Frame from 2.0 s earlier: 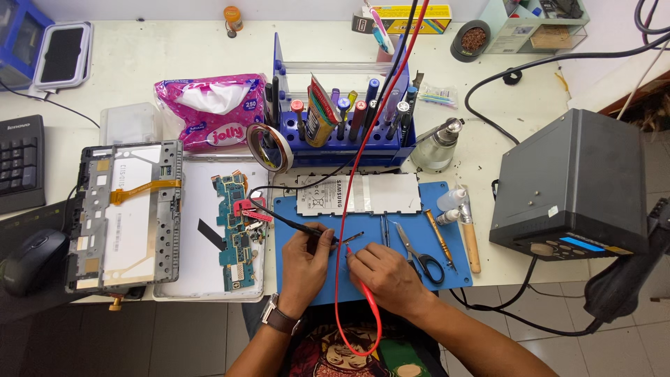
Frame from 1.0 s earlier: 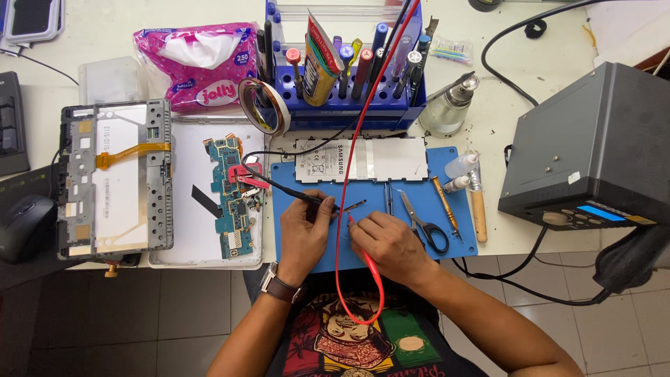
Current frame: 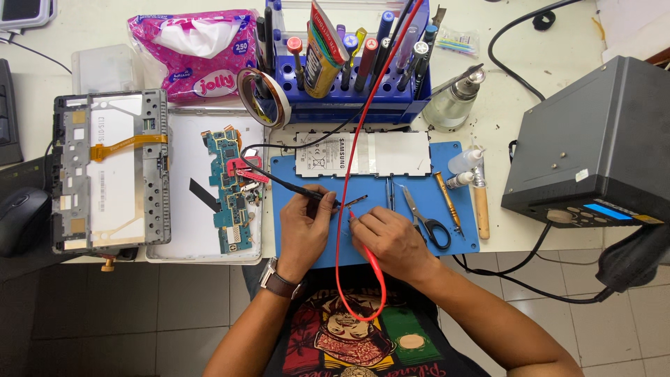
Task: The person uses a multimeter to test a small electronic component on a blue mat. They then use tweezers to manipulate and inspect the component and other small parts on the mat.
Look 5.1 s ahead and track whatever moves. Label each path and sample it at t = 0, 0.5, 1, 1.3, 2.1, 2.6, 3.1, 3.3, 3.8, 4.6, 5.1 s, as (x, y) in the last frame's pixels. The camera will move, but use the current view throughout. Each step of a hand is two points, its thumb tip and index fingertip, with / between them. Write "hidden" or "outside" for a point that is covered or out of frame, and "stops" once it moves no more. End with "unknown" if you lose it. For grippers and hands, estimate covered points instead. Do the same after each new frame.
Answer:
red multimeter probe with lead: (365, 245) (365, 247) (365, 246) (366, 245) (385, 225) stops
right hand: (352, 229)/(354, 228) (352, 229)/(354, 227) (352, 230)/(358, 231) (353, 226)/(356, 227) (362, 212)/(365, 214) stops

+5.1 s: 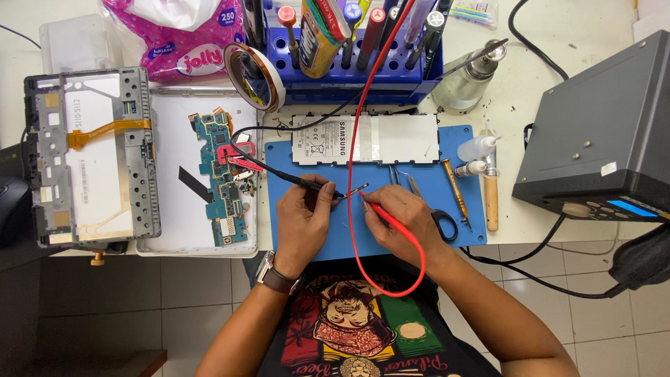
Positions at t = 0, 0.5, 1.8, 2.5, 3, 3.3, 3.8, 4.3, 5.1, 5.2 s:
black multimeter probe with lead: (306, 184) (307, 183) (315, 196) (326, 212) (325, 214) (325, 212) (319, 187) (315, 184) stops
left hand: (330, 182)/(330, 185) (331, 181)/(333, 187) (345, 191)/(342, 192) (351, 198)/(348, 199) (350, 201)/(345, 202) (349, 199)/(344, 200) (344, 188)/(339, 185) (337, 187)/(334, 185) stops

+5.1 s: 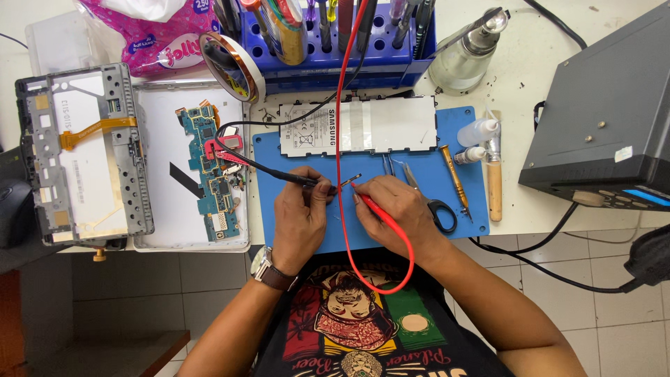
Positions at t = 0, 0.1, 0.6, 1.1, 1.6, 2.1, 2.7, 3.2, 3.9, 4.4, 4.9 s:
red multimeter probe with lead: (380, 213) (380, 212) (380, 213) (379, 213) (380, 212) (381, 214) (390, 208) (417, 179) (406, 168) stops
black multimeter probe with lead: (300, 180) (301, 181) (303, 186) (303, 189) (309, 193) (308, 189) (301, 186) (299, 188) (295, 195) (296, 193) (295, 202)
left hand: (323, 181)/(318, 178) (324, 181)/(319, 179) (329, 184)/(324, 182) (331, 185)/(326, 184) (336, 190)/(330, 187) (334, 190)/(331, 187) (325, 185)/(320, 183) (325, 186)/(322, 184) (318, 186)/(320, 184) (318, 187)/(321, 184) (319, 190)/(322, 188)
right hand: (353, 195)/(356, 196) (353, 195)/(356, 196) (355, 194)/(355, 196) (355, 195)/(357, 196) (355, 196)/(356, 196) (358, 200)/(356, 196) (361, 194)/(358, 194) (384, 178)/(384, 177) (372, 172)/(373, 173) stops

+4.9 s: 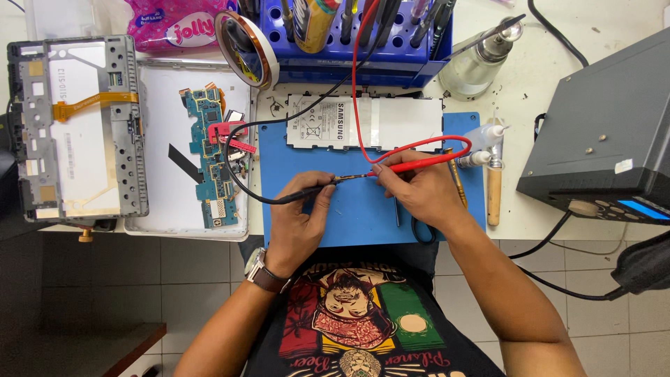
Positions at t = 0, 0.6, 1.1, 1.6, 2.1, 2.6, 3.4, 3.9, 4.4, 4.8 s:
black multimeter probe with lead: (303, 194) (305, 201) (306, 200) (307, 200) (310, 199) (315, 196) (314, 210) stops
left hand: (328, 183)/(331, 182) (329, 187)/(329, 188) (329, 186)/(329, 186) (332, 186)/(332, 187) (332, 186)/(332, 186) (335, 192)/(336, 186) stops

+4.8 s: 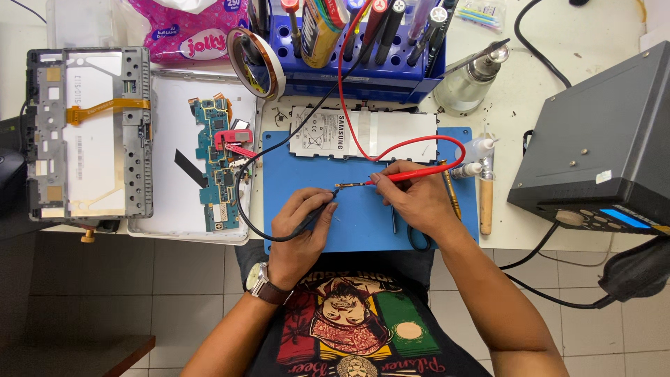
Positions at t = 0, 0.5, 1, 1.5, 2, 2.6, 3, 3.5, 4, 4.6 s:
black multimeter probe with lead: (314, 214) (313, 213) (313, 214) (312, 214) (313, 214) (314, 216) (315, 216) (317, 218) (320, 219) (336, 233)
left hand: (333, 200)/(334, 196) (332, 199)/(333, 195) (332, 200)/(333, 196) (331, 199)/(333, 195) (333, 200)/(334, 196) (332, 202)/(335, 197) (334, 203)/(335, 199) (337, 210)/(338, 202) (338, 209)/(339, 203) (346, 217)/(351, 209)

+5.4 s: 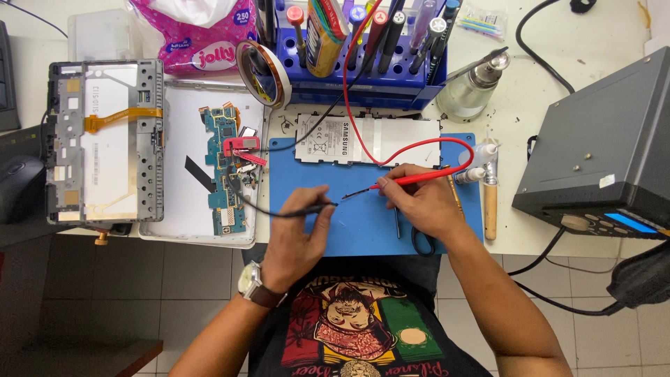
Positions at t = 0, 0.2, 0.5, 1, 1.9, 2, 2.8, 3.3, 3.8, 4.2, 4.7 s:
red multimeter probe with lead: (412, 179) (418, 180) (386, 184) (390, 190) (374, 185) (398, 173) (419, 157) (432, 160) (407, 165) (400, 113) (399, 132)
black multimeter probe with lead: (306, 210) (294, 185) (311, 182) (310, 182) (350, 197) (385, 169) (399, 157) (422, 172) (409, 148) (400, 118) (391, 127)
left hand: (330, 205)/(329, 189) (308, 187)/(307, 167) (326, 194)/(330, 170) (324, 192)/(332, 183) (354, 201)/(357, 188) (349, 209)/(345, 193) (332, 127)/(345, 118) (382, 114)/(399, 113) (323, 88)/(344, 85) (347, 103)/(300, 52) (361, 122)/(368, 107)
right hand: (381, 183)/(380, 184) (390, 179)/(385, 180) (367, 195)/(361, 184) (365, 200)/(353, 180) (358, 192)/(351, 183) (380, 180)/(370, 178) (393, 165)/(390, 148) (418, 175)/(458, 93) (407, 149)/(397, 147) (403, 122)/(402, 117) (382, 132)/(384, 121)

